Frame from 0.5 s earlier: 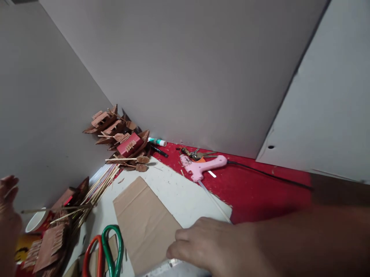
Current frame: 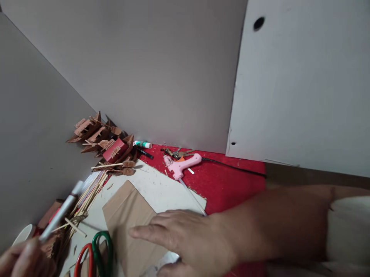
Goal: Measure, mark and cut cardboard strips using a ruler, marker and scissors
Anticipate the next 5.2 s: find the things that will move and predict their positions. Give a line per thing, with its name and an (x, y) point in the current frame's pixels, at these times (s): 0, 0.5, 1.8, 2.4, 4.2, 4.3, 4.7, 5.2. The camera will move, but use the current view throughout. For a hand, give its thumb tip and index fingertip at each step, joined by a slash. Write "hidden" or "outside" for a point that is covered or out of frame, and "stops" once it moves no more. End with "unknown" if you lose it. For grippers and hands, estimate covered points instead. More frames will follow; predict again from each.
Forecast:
metal ruler: (162, 263) outside (160, 254) (158, 246) (163, 250) (163, 248) (160, 255) (159, 255)
white marker with purple tip: hidden (181, 257) (193, 258) (194, 256) (193, 267) (193, 265) (194, 272) (199, 275)
scissors with red and green handles: (94, 260) (94, 260) (94, 260) outside outside outside outside hidden
right hand: outside/(133, 234) (164, 263)/(155, 254) (180, 263)/(170, 251) (179, 257)/(168, 248) (184, 267)/(168, 255) (185, 265)/(168, 254) (190, 263)/(167, 260) (186, 273)/(161, 265)

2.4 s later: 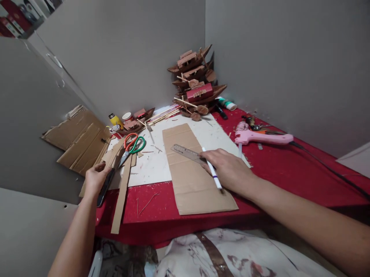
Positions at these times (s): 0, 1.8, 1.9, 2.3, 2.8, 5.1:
metal ruler: (191, 155) (192, 159) (193, 158) (189, 158) (192, 155) (184, 151)
white marker with purple tip: (212, 169) (208, 171) (209, 171) (207, 172) (214, 168) (203, 154)
scissors with red and green handles: (128, 151) (118, 148) (119, 147) (124, 153) stops
long cardboard strip: (122, 194) (115, 155) (117, 153) (115, 179) (121, 166) (121, 166)
bunch of cardboard offcuts: (107, 163) (103, 150) (104, 149) (106, 156) stops
left hand: (110, 166)/(107, 164) (114, 158)/(112, 154) (111, 160)/(112, 154) (125, 159)/(122, 153) (186, 136)/(182, 138) unknown
right hand: (203, 162)/(198, 157) (203, 167)/(197, 159) (204, 167)/(197, 158) (208, 169)/(195, 159) (207, 164)/(196, 152) (201, 165)/(220, 176)

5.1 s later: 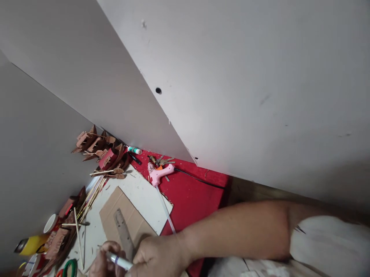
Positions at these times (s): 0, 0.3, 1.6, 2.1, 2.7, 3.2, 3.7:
metal ruler: (124, 233) (124, 233) (124, 233) (124, 233) (124, 233) (133, 264) (133, 259)
white marker with purple tip: (124, 264) (136, 270) (132, 233) (134, 242) (129, 231) (130, 239) (135, 241)
right hand: outside outside (115, 249)/(117, 246) (117, 256)/(117, 255) (115, 244)/(127, 224) (134, 254)/(127, 241) (134, 252)/(130, 248)

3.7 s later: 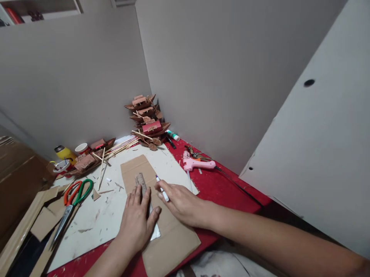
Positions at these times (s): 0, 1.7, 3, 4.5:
metal ruler: (147, 202) hidden (160, 171) (171, 168)
white marker with purple tip: (162, 189) (175, 150) (172, 158) (179, 156)
right hand: (160, 195)/(155, 192) (173, 149)/(169, 156) (160, 159)/(164, 163) (166, 156)/(169, 157)

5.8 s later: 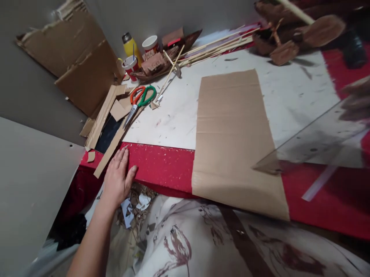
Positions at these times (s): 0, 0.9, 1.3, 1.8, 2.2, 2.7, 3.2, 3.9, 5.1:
metal ruler: hidden outside outside outside hidden (361, 118) (233, 90) (225, 96) (243, 85)
wide cardboard sheet: (234, 138) (234, 138) (234, 138) (216, 122) (224, 125) (236, 129) stops
left hand: (135, 167)/(128, 150) (176, 196)/(183, 197) (202, 187)/(201, 196) (188, 156)/(165, 163) unknown

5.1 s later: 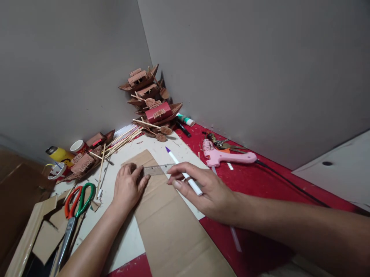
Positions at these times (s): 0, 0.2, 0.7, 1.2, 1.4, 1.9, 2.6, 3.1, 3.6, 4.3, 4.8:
metal ruler: (157, 169) (155, 166) (147, 166) (156, 180) (154, 183) (148, 187) stops
white marker with purple tip: (184, 172) (178, 177) (170, 189) (191, 197) (172, 167) (165, 165) (164, 166) (165, 163) (165, 163) (169, 178) (172, 176)
wide cardboard sheet: (171, 219) (171, 219) (170, 225) (177, 241) (176, 224) stops
left hand: (147, 176)/(144, 167) (141, 173)/(138, 164) (137, 183)/(129, 172) (147, 201)/(137, 184) (149, 204)/(141, 188) (156, 210)/(149, 194) (154, 208)/(147, 191) (154, 207)/(145, 193) (153, 207)/(145, 193) (155, 209)/(145, 193) (156, 210)/(146, 194)
right hand: (175, 182)/(168, 175) (171, 193)/(164, 183) (173, 215)/(162, 197) (189, 221)/(175, 202) (173, 185)/(162, 174) (167, 178)/(159, 175) (167, 176)/(157, 174) (165, 177)/(159, 172) (167, 174)/(158, 169) (163, 180)/(157, 173) (166, 176)/(161, 171)

